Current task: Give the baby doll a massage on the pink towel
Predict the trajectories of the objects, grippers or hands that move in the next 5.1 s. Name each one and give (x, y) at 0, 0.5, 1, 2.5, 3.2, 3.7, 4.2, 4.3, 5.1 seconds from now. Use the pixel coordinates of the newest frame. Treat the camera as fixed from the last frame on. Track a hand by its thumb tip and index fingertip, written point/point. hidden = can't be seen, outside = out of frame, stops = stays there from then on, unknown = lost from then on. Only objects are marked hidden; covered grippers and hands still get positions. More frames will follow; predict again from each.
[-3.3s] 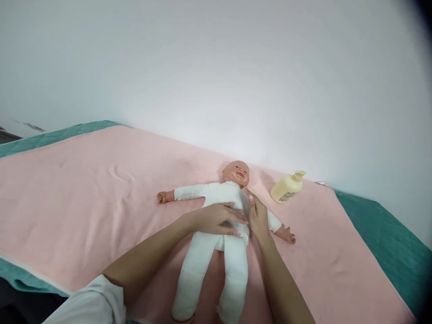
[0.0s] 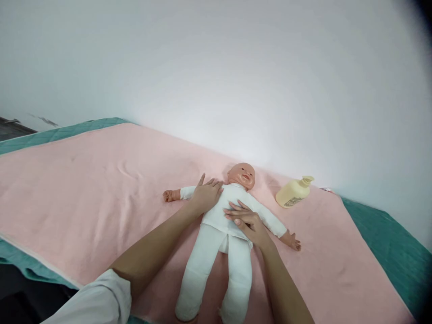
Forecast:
left hand: (221, 189)/(224, 183) (222, 190)/(225, 183) (243, 219)/(242, 217) (233, 195)/(227, 181) (170, 205)/(148, 195) (175, 204)/(164, 194) (190, 180)/(172, 175) (191, 179)/(174, 174) (221, 209)/(227, 204)
right hand: (233, 221)/(223, 216) (242, 205)/(238, 194) (252, 201)/(246, 195) (251, 203)/(246, 196) (290, 242)/(310, 245) (295, 240)/(298, 237) (286, 213)/(313, 217) (289, 214)/(315, 220) (246, 226)/(240, 215)

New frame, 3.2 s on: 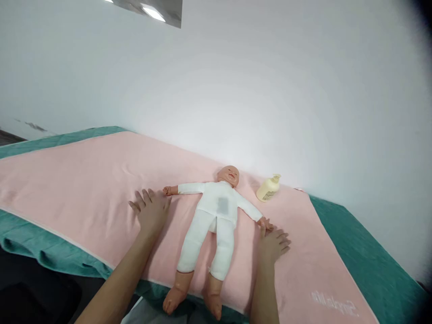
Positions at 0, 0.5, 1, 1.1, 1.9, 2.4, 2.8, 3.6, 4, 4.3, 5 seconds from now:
left hand: (169, 198)/(150, 190) (173, 197)/(163, 190) (186, 177)/(170, 174) (187, 176)/(173, 173) (211, 198)/(216, 195) (212, 202)/(216, 199) (211, 199)/(212, 195) (176, 182)/(175, 183) (184, 177)/(181, 176) (204, 193)/(203, 183) (211, 215)/(220, 199)
right hand: (263, 224)/(280, 228) (267, 221)/(271, 221) (261, 202)/(280, 205) (263, 202)/(282, 207) (230, 210)/(225, 201) (229, 212)/(226, 200) (231, 210)/(231, 200) (268, 210)/(265, 207) (264, 204)/(269, 199) (237, 209)/(240, 201) (228, 215)/(223, 208)

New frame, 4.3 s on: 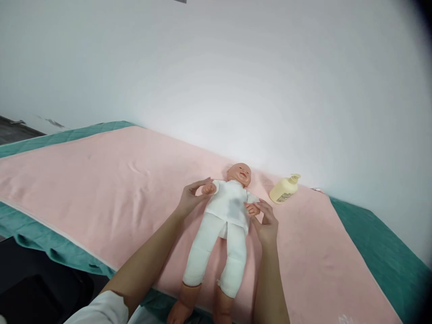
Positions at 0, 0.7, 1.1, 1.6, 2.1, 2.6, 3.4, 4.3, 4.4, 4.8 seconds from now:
left hand: (213, 194)/(212, 184) (221, 219)/(231, 202) (221, 208)/(227, 194) (180, 175)/(188, 174) unknown
right hand: (250, 213)/(253, 204) (239, 219)/(234, 211) (241, 216)/(240, 207) (281, 211)/(287, 206) (278, 216)/(283, 210) (266, 208)/(284, 201) (242, 215)/(235, 208) (269, 209)/(279, 202) (280, 210)/(286, 205) (284, 215)/(282, 216)

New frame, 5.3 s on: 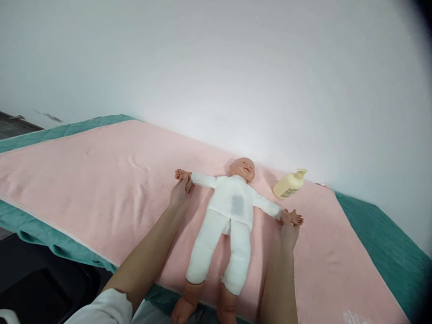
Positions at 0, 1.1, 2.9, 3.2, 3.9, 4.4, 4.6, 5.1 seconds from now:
left hand: (187, 175)/(190, 176) (225, 213)/(231, 197) (186, 178)/(188, 177) (191, 174)/(194, 173) (224, 202)/(231, 197) (220, 197)/(224, 189) (205, 181)/(203, 175) (184, 178)/(187, 178)
right hand: (282, 211)/(289, 211) (247, 213)/(243, 207) unknown

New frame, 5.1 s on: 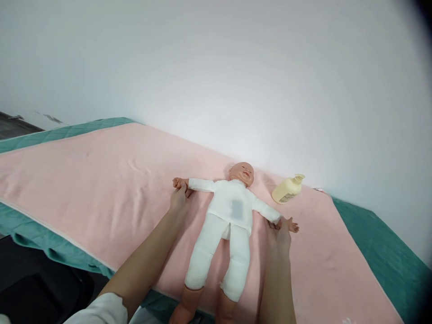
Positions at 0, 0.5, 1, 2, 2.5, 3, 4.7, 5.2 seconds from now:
right hand: (281, 216)/(279, 217) (279, 214)/(289, 210) (250, 214)/(256, 206) (264, 209)/(275, 201) unknown

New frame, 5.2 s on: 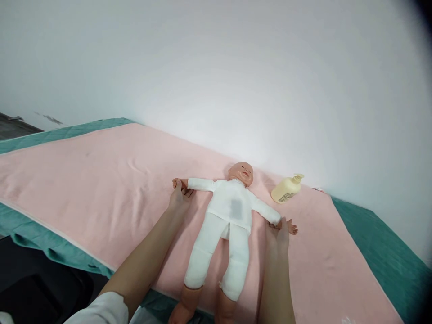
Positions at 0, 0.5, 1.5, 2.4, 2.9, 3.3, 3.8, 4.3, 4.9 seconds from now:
left hand: (179, 180)/(185, 182) (193, 180)/(191, 177) (225, 219)/(231, 201) (195, 180)/(206, 177) (173, 180)/(187, 179) (193, 177)/(191, 178) (224, 163)/(219, 161) (221, 167)/(218, 173) (218, 180)/(216, 172)
right hand: (283, 216)/(278, 215) (272, 210)/(281, 203) (240, 223)/(235, 210) (272, 209)/(267, 198) (301, 229)/(289, 208) (282, 206)/(294, 204) (268, 177)/(264, 175) (228, 174)/(227, 172) (265, 196)/(270, 185)

